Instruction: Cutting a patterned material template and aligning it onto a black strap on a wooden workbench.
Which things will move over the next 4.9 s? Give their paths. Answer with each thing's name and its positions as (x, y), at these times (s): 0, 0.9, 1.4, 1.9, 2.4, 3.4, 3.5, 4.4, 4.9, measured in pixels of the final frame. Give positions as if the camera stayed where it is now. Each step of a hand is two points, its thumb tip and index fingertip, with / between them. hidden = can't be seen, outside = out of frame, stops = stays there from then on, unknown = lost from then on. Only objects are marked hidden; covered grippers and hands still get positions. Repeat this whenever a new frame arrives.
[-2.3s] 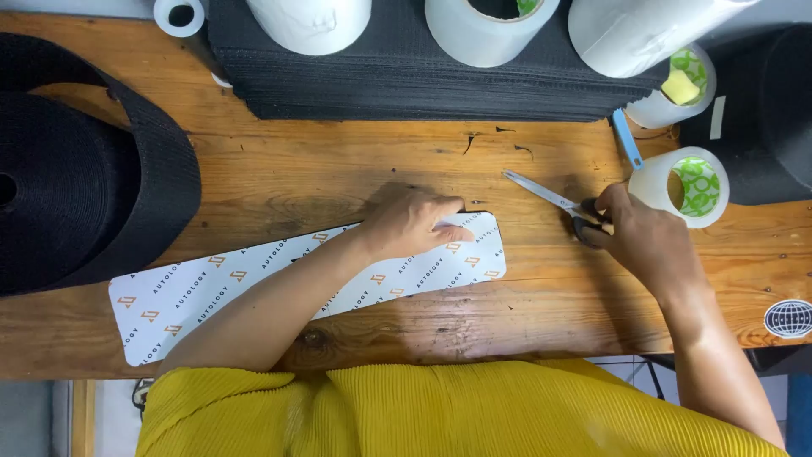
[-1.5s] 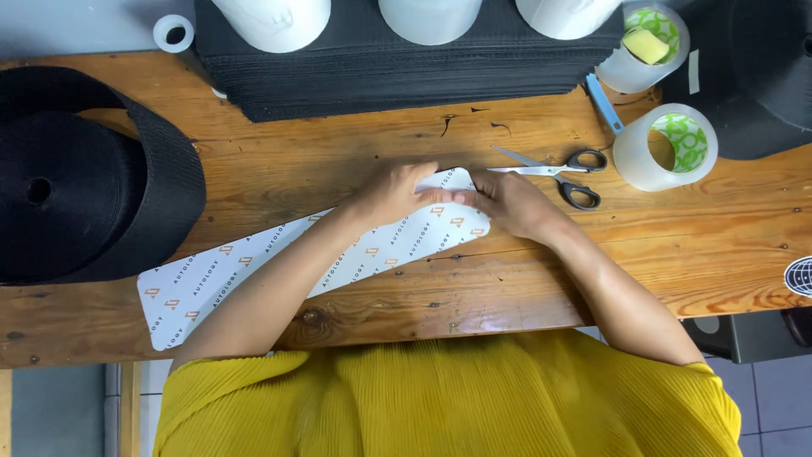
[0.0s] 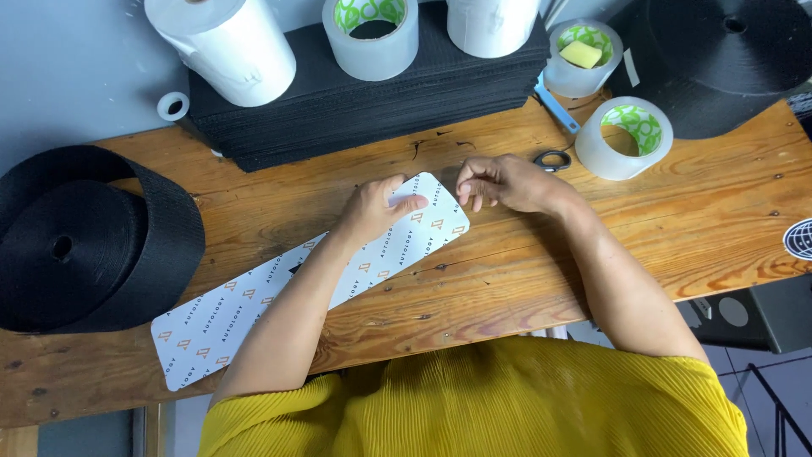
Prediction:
white patterned template with black strap backing: (311, 273) (310, 272) (306, 275) (302, 274) (301, 275) (300, 277) (299, 277) (295, 276) (289, 282)
left hand: (423, 197)/(402, 204) (421, 192)/(400, 198) (418, 189)/(396, 197) (402, 176)/(383, 186) (408, 181)/(386, 190) (409, 186)/(389, 189) (406, 182)/(388, 189) (402, 180)/(383, 188) (398, 182)/(384, 189)
right hand: (462, 191)/(461, 194) (459, 194)/(466, 197) (462, 215)/(466, 225) (459, 210)/(457, 216) (457, 211)/(457, 212) (456, 216)/(463, 216) (456, 214)/(463, 214) (454, 208)/(454, 213) (444, 206)/(451, 207)

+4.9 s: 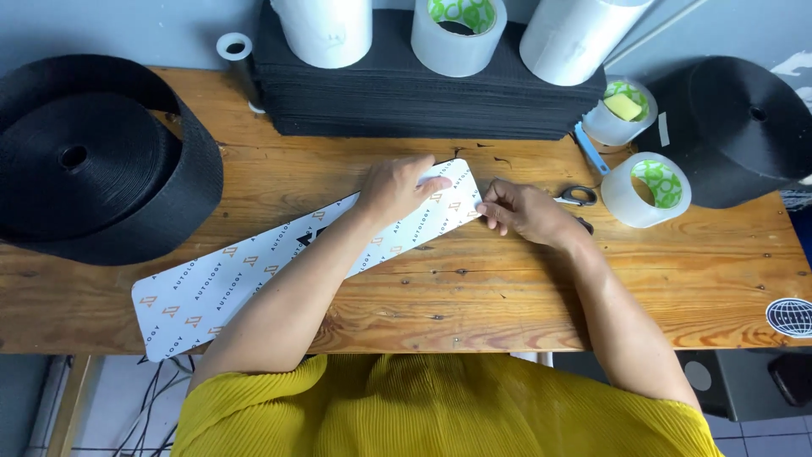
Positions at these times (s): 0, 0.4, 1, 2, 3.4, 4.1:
white patterned template with black strap backing: (308, 251) (308, 251) (345, 245) (371, 152) (370, 149) (367, 146)
black-handled scissors: (565, 201) (565, 201) (565, 201) (549, 198) (522, 178) (522, 178)
small light-blue brush: (589, 147) (589, 147) (589, 147) (589, 147) (579, 129) (527, 142)
left hand: (443, 177)/(427, 181) (441, 175)/(425, 178) (445, 189)/(446, 161) (361, 115)/(364, 98) (350, 116)/(350, 110) (350, 115)/(350, 108)
right hand: (481, 211)/(485, 214) (479, 206)/(485, 210) (482, 197)/(488, 206) (543, 207)/(551, 175) (569, 149)/(585, 146) (537, 161)/(540, 155)

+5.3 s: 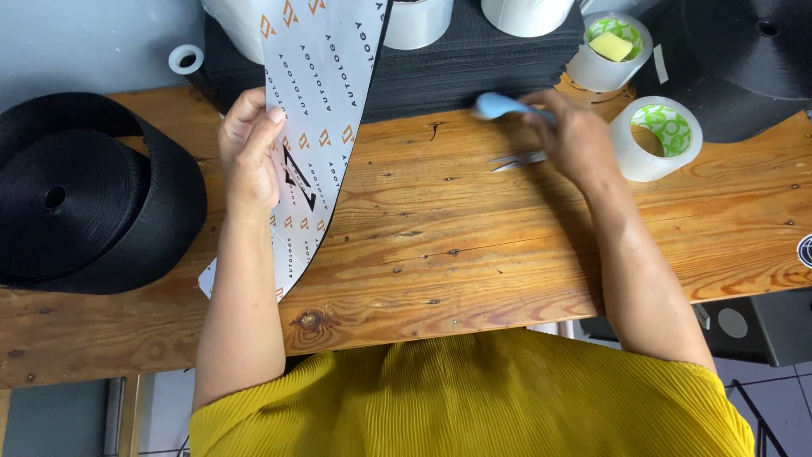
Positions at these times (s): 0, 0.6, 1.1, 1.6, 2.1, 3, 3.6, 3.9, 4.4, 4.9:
white patterned template with black strap backing: (313, 150) (311, 151) (306, 150) (307, 154) (317, 158) (345, 156) (338, 151) (335, 151) (347, 158) (353, 168)
black-handled scissors: (533, 157) (562, 154) stops
small light-blue brush: (511, 108) (523, 111) (451, 144) (407, 178) (436, 202) (454, 207) (428, 226) (439, 286) (489, 330) (465, 196)
left hand: (279, 112)/(283, 104) (275, 112)/(278, 100) (274, 110)/(275, 105) (269, 111)/(273, 100) (284, 117)/(289, 110) (323, 128)/(326, 122) (311, 124)/(312, 119) (309, 127)/(310, 123) (324, 133)/(326, 126) (339, 137)/(341, 129)
right hand: (526, 117)/(525, 104) (534, 119)/(544, 110) (464, 150)/(461, 144) (424, 191)/(416, 173) (458, 197)/(446, 188) (480, 189)/(465, 191) (444, 209)/(435, 210) (437, 268)/(424, 270) (470, 329)/(479, 319) (483, 183)/(477, 180)

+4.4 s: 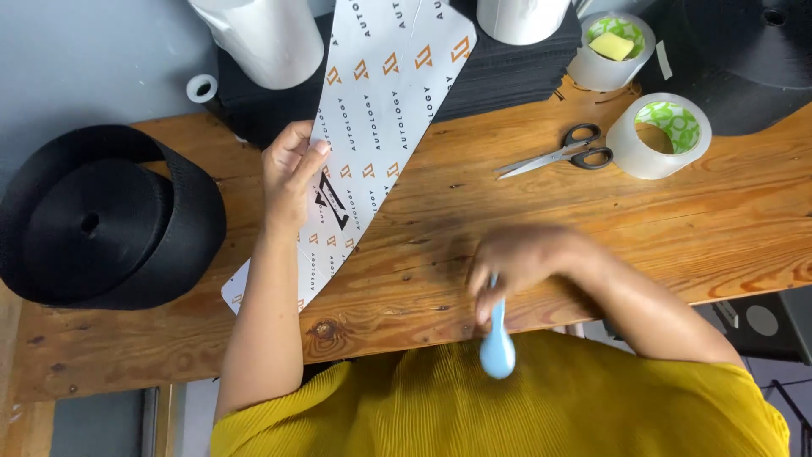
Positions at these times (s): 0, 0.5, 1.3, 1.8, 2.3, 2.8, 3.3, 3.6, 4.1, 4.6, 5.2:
white patterned template with black strap backing: (351, 169) (358, 178) (395, 213) (414, 202) (425, 156) (427, 161) (424, 174) (437, 163) (438, 168) (435, 163) (431, 164)
small light-blue brush: (496, 330) (469, 200) hidden hidden hidden (527, 122) stops
left hand: (328, 146)/(330, 139) (343, 149)/(344, 141) (396, 177)/(394, 161) (385, 212)/(384, 175) (320, 169)/(305, 152) (289, 192)/(278, 177) (281, 190)/(264, 186) (290, 192)/(278, 172) (288, 195)/(277, 189) (283, 194)/(256, 203) (277, 196)/(258, 202)
right hand: (478, 329)/(486, 319) (485, 185)/(480, 182) (579, 110)/(526, 83) (550, 110)/(557, 128) (587, 128)/(615, 152) (592, 131)/(585, 138) (587, 161)/(577, 159) (593, 151)/(593, 147) (592, 162)/(591, 168) (587, 158)/(594, 175) (583, 158)/(592, 174)

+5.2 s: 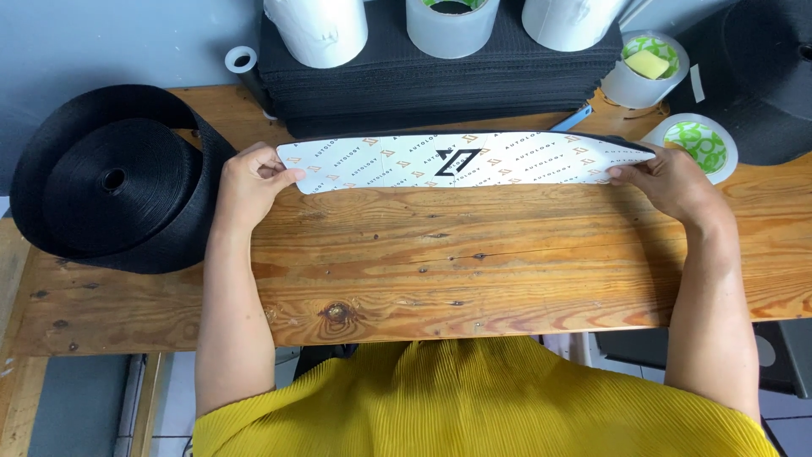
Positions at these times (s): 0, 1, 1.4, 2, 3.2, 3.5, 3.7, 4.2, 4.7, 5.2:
white patterned template with black strap backing: (459, 160) (445, 161) (441, 159) (445, 159) (443, 192) (444, 192) (446, 193) (447, 191) stops
left hand: (304, 174)/(285, 178) (293, 173)/(294, 164) (287, 170)/(288, 162) (292, 173)/(290, 167) (296, 192)/(296, 158) (299, 198)/(283, 141) (297, 193)/(288, 145) (294, 189)/(292, 150) (293, 182)/(286, 159) (291, 175)/(281, 144)
right hand: (608, 170)/(615, 187) (599, 168)/(604, 188) (594, 152)/(590, 152) (599, 157)/(617, 177) (594, 171)/(587, 147) (596, 175)/(594, 137) (597, 178)/(595, 136) (599, 179)/(594, 144) stops

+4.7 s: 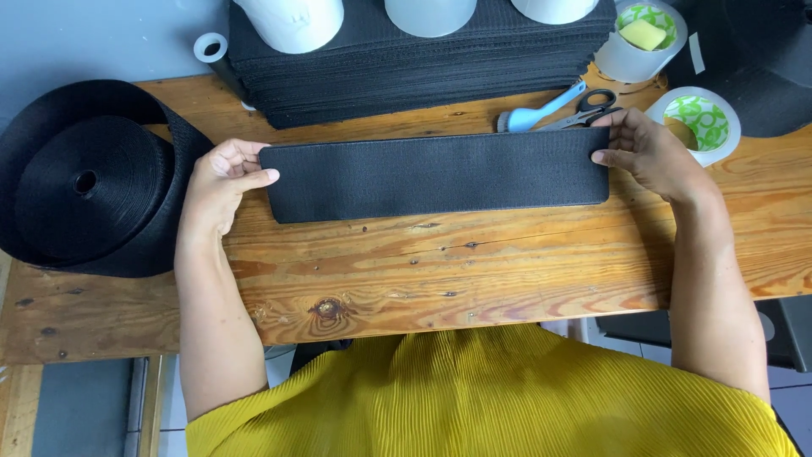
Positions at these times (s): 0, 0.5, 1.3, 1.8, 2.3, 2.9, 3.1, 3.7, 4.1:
white patterned template with black strap backing: (435, 175) (434, 175) (436, 172) (431, 178) (434, 140) (438, 139) stops
left hand: (277, 176)/(267, 152) (273, 169)/(261, 136) (250, 167)/(271, 142) (261, 168)/(268, 142) (275, 169)/(271, 164) (273, 157)/(263, 158) (267, 146)/(251, 161) (269, 143)/(264, 160) (270, 145)/(267, 155)
right hand: (596, 159)/(595, 127) (593, 155)/(594, 126) (620, 143)/(587, 133) (619, 135)/(598, 123) (595, 144)/(590, 150) (606, 135)/(608, 141) (607, 135)/(599, 138) (608, 133)/(602, 143) (608, 133)/(604, 142)

